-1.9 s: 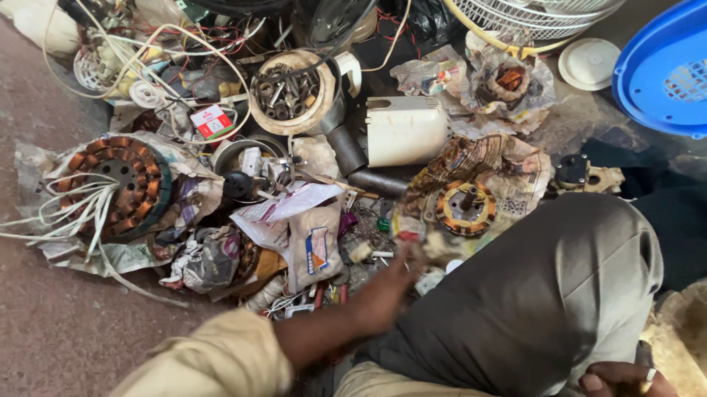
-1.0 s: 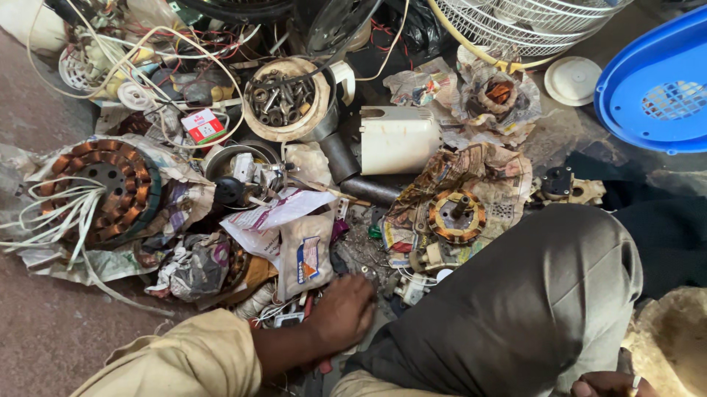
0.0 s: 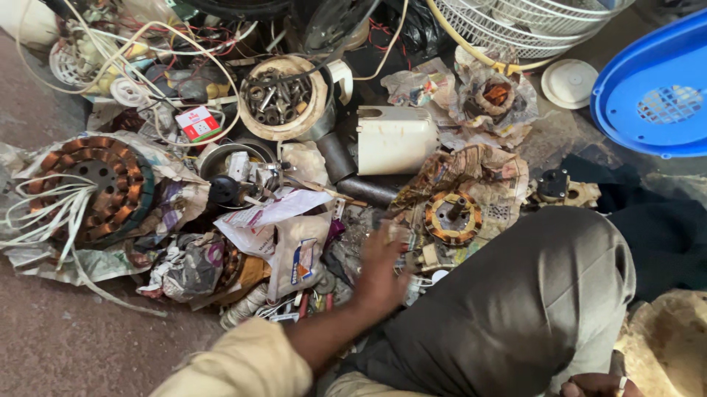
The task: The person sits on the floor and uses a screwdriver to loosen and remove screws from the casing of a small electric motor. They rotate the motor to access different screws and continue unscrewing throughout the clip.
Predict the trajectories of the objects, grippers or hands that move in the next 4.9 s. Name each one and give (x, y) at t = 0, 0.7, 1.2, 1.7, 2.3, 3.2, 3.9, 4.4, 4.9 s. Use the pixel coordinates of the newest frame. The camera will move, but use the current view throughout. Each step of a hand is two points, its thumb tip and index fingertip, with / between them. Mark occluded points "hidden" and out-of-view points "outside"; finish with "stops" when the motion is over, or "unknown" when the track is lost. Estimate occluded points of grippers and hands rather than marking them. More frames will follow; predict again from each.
yellow screwdriver: (621, 387) (622, 385) (621, 390) (621, 391) outside outside outside outside outside
left hand: (404, 265)/(394, 228) (432, 271)/(440, 243) (382, 243)/(387, 236) (389, 243)/(393, 236) (462, 251)/(464, 250) (667, 365)/(668, 365) outside outside outside
right hand: (562, 365)/(574, 369) (558, 364)/(567, 366) (567, 367)/(576, 374) (563, 368)/(579, 374) (543, 373)/(560, 366) outside outside outside outside

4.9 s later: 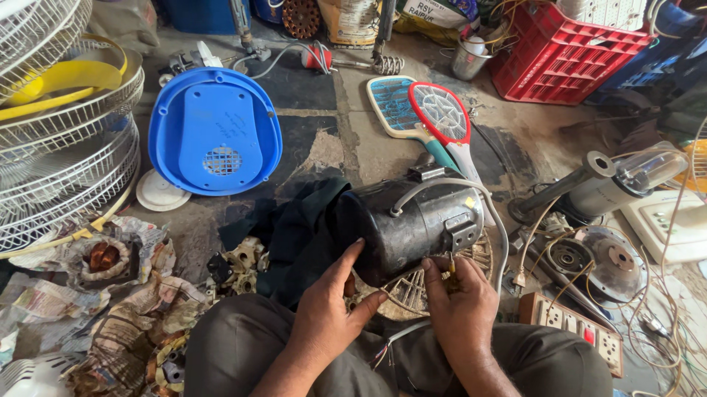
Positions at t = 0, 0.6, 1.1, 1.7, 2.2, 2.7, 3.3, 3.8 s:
yellow screwdriver: (452, 267) (445, 260) (471, 308) (465, 307) (465, 299) (446, 279) stops
left hand: (386, 298)/(358, 239) (388, 293)/(363, 237) (426, 284)/(379, 203) (427, 273)/(381, 200) stops
right hand: (428, 263)/(437, 267) (435, 264)/(443, 266) (464, 315)/(463, 285) (458, 313)/(458, 286) (458, 295)/(463, 284) (450, 286)/(458, 287) (459, 289)/(460, 300) (449, 289)/(459, 294)

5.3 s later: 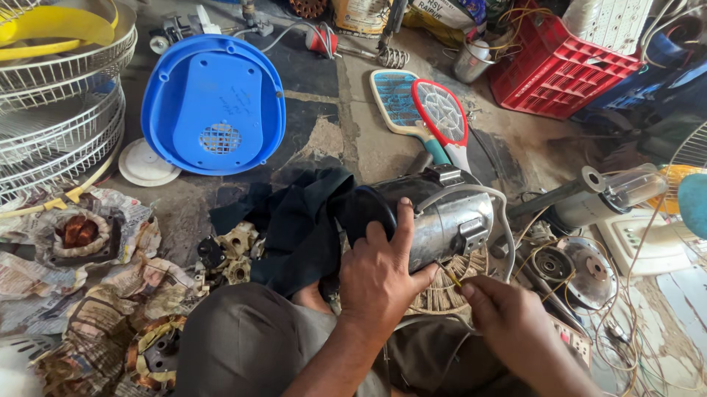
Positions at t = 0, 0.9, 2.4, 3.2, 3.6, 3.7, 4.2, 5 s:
yellow screwdriver: (455, 279) (478, 310) (482, 307) (481, 308) (484, 309) (461, 284) stops
right hand: (474, 278)/(472, 281) (466, 283)/(455, 297) (474, 274)/(458, 298) (471, 277)/(455, 297) (468, 286)/(458, 292) (467, 284)/(466, 279) (471, 294)/(470, 286) (468, 290)/(469, 294)

